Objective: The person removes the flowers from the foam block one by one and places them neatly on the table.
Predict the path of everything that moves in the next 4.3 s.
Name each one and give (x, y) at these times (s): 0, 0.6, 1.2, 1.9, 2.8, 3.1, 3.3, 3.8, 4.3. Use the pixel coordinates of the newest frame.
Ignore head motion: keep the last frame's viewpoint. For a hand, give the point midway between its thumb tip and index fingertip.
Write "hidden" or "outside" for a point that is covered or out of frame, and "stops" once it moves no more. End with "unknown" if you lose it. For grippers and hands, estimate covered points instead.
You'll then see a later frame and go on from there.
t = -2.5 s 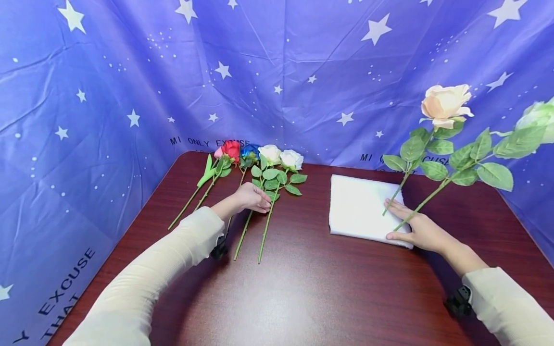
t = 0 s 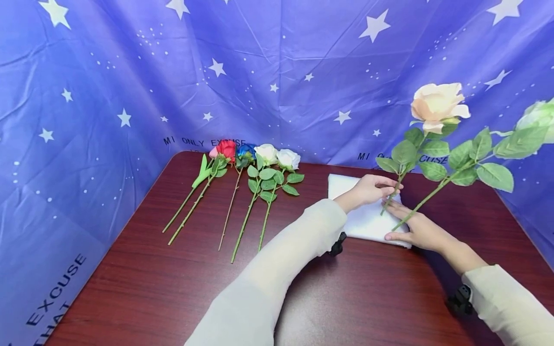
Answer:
peach rose: (414, 154) (406, 153) (391, 146) (378, 150) (327, 164) (316, 175) (312, 179) (305, 196) (301, 202)
left hand: (404, 189) (399, 188) (395, 176) (374, 181) (326, 190) (315, 199) (311, 203) (307, 217) (304, 218)

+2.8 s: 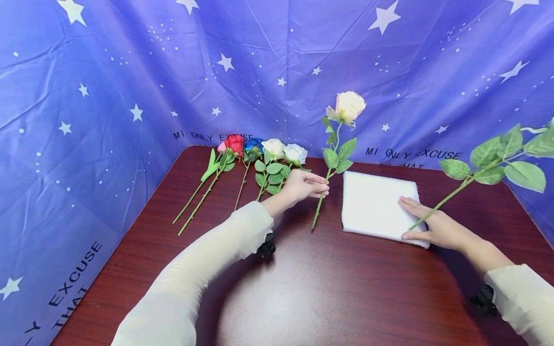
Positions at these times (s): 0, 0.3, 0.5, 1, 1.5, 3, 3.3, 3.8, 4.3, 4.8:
peach rose: (334, 160) (322, 170) (319, 174) (312, 191) (307, 198) stops
left hand: (332, 185) (322, 194) (318, 198) (314, 212) (310, 213) (314, 196) (344, 189) (423, 182) (449, 195) (457, 206)

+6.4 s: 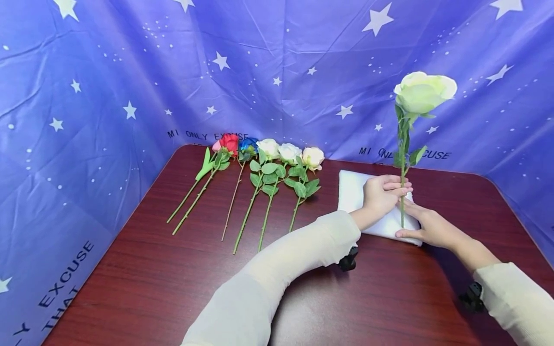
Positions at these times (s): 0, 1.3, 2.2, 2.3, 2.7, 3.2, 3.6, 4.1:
pale green rose: (403, 154) (346, 152) (326, 180) (324, 183) (323, 188) (327, 189) (329, 190) (327, 194)
left hand: (416, 185) (351, 176) (329, 199) (326, 202) (325, 208) (331, 208) stops

